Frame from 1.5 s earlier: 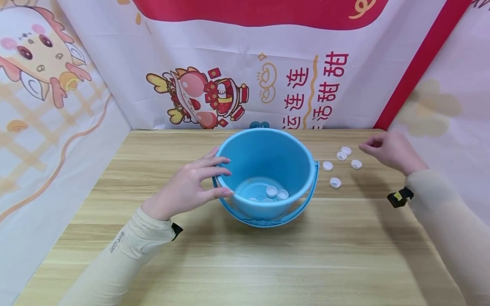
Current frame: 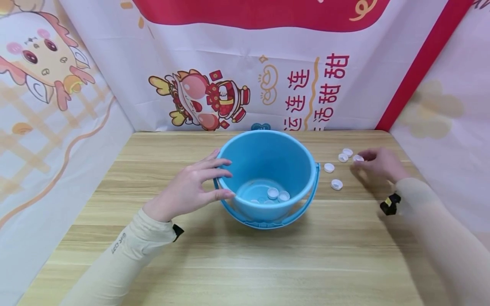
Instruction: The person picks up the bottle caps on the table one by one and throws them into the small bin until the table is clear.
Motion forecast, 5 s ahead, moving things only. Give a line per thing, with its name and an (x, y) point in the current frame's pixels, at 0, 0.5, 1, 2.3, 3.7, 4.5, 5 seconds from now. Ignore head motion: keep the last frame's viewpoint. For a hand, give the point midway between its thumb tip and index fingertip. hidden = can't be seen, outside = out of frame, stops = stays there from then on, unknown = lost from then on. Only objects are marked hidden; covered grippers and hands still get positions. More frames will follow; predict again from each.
white bottle cap: (358, 159) (352, 139) (319, 124) (271, 137) hidden hidden hidden
right hand: (350, 159) (344, 140) (313, 123) (267, 112) (337, 155) (339, 160) (339, 158)

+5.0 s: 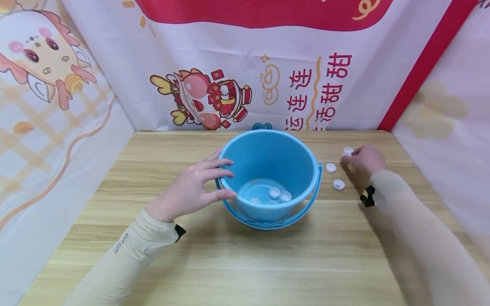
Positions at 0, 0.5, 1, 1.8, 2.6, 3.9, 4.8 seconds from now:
white bottle cap: (345, 156) (333, 133) (308, 119) (277, 115) (258, 181) (264, 197) (264, 197)
right hand: (341, 158) (327, 136) (304, 123) (274, 120) (272, 128) (334, 183) (335, 177)

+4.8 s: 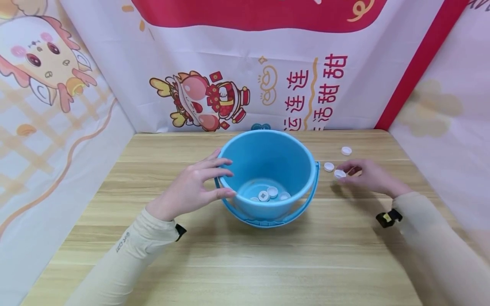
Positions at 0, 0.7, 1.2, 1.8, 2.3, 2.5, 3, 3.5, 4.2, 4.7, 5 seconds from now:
white bottle cap: (340, 174) (329, 143) (293, 132) (274, 139) (271, 155) hidden hidden hidden hidden hidden hidden
white bottle cap: (329, 167) (329, 167) (329, 167) (329, 167) (329, 167) (329, 167) (329, 167) (329, 167) (329, 166) (332, 147) (324, 132)
right hand: (333, 175) (321, 144) (288, 133) (270, 140) (267, 154) (270, 157) (307, 138) (327, 159) (322, 167) (323, 149) (317, 133)

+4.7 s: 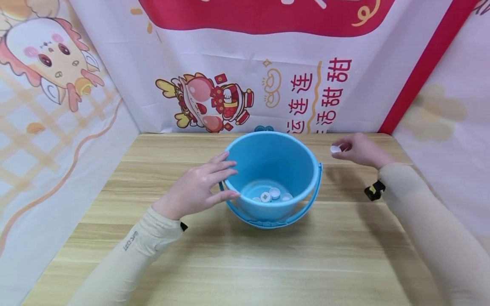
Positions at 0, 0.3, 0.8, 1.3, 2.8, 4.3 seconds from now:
white bottle cap: (335, 150) (328, 135) (300, 110) (281, 117) (254, 190) (254, 190)
right hand: (327, 151) (320, 135) (294, 112) (274, 118) (317, 128) (343, 155)

